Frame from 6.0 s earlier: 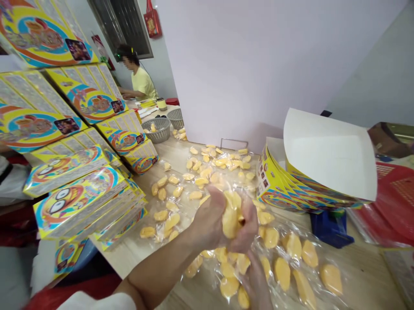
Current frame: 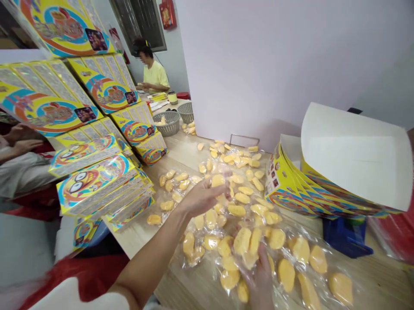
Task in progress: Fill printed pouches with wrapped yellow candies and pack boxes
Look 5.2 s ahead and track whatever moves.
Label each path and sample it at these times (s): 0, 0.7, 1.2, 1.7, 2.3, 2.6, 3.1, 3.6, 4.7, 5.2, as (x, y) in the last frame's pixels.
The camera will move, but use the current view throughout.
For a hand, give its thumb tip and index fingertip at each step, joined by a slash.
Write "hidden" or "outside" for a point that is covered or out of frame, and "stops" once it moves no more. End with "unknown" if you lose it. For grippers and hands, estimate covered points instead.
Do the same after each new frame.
bunch of wrapped yellow candies: (247, 242) (252, 237) (256, 234) hidden hidden hidden hidden hidden hidden hidden
wrapped yellow candy: (218, 181) (231, 212) hidden hidden hidden hidden hidden hidden hidden hidden
wrapped yellow candy: hidden hidden hidden hidden hidden hidden hidden (172, 239) (185, 241) hidden
wrapped yellow candy: hidden hidden hidden hidden hidden hidden hidden (212, 229) (249, 277) (260, 294)
left hand: (226, 182)/(231, 181) (237, 209)/(232, 204) (179, 171)/(176, 170) (196, 183)/(208, 203) (194, 268)/(194, 237) (195, 221)/(195, 202) (181, 206)/(188, 204) (172, 211)/(195, 201) (204, 251)/(207, 250) (181, 237)/(190, 237)

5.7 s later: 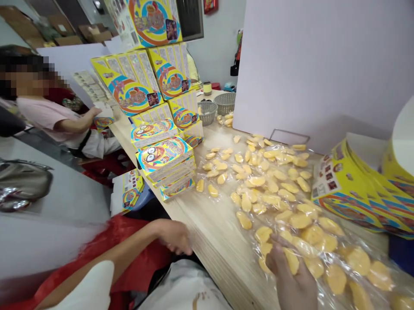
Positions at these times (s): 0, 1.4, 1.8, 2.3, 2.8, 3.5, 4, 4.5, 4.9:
wrapped yellow candy: (213, 190) (214, 189) (218, 210) (245, 214) (271, 234) (270, 230) (240, 202) (241, 177) hidden
wrapped yellow candy: (244, 220) (244, 220) (243, 219) (275, 235) (286, 252) (344, 300) (359, 306) hidden hidden
left hand: (200, 239)/(192, 238) (217, 193)/(211, 182) (219, 220)/(217, 207) (246, 224)/(249, 213) (271, 252)/(287, 233) (251, 200)/(309, 232) (242, 203)/(264, 207) (249, 182)/(240, 174) (230, 188)/(233, 186)
right hand: (278, 241)/(274, 239) (307, 224)/(369, 236) (242, 222)/(243, 213) (282, 235)/(273, 225) (271, 243)/(273, 230) (347, 278)/(323, 283) (316, 274)/(330, 298) unknown

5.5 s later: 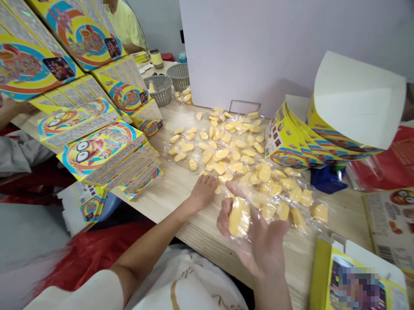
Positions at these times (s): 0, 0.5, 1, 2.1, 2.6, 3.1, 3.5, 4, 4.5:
yellow printed candy box: hidden hidden hidden hidden (299, 251) outside hidden hidden hidden
wrapped yellow candy: (239, 217) (286, 218) hidden hidden hidden hidden hidden hidden hidden
wrapped yellow candy: hidden hidden hidden hidden hidden hidden (207, 179) (219, 175) (225, 186)
wrapped yellow candy: hidden hidden hidden hidden hidden hidden hidden (269, 202) (285, 213)
left hand: (217, 193)/(221, 187) (189, 161)/(204, 176) (198, 151)/(200, 154) (243, 198)/(240, 202) (194, 161)/(196, 160) (191, 167)/(184, 160) (214, 169)/(214, 168) (227, 174)/(234, 180) (237, 185)/(236, 185)
right hand: (274, 213)/(232, 191) (289, 207)/(273, 228) (235, 181)/(230, 173) (259, 198)/(244, 173) (333, 196)/(298, 199) unknown

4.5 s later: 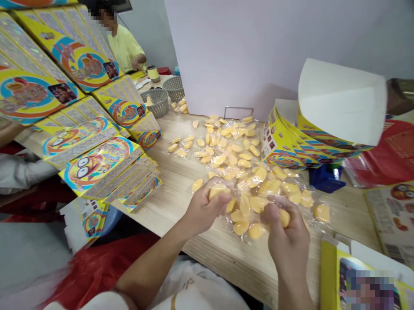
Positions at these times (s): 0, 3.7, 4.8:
left hand: (229, 192)/(230, 191) (183, 189)/(184, 175) (251, 238)/(245, 246)
right hand: (270, 206)/(270, 199) outside (239, 243)/(261, 224)

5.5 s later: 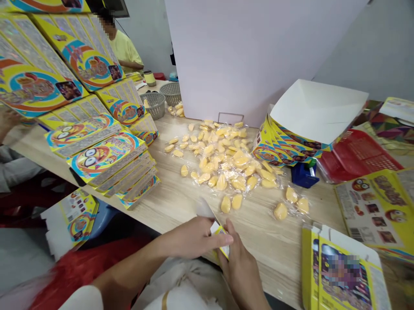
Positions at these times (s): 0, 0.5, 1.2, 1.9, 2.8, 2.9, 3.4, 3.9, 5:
yellow printed candy box: (219, 234) (234, 245) (222, 241) (218, 248) (207, 225) (207, 222) (221, 220) (224, 234) hidden
left hand: (232, 242)/(228, 253) (227, 218)/(224, 192) (223, 211)/(224, 206) (223, 224)/(232, 218) (204, 194)/(207, 192) (205, 193)/(207, 191) (220, 185)/(223, 187) (249, 216)/(251, 212) (225, 129)/(222, 127)
right hand: (222, 244)/(227, 220) (246, 231)/(245, 219) (256, 224)/(254, 223) (249, 236)/(236, 224) (314, 169)/(311, 170) (311, 172)/(308, 172) (321, 179)/(313, 179) (250, 219)/(247, 174) unknown

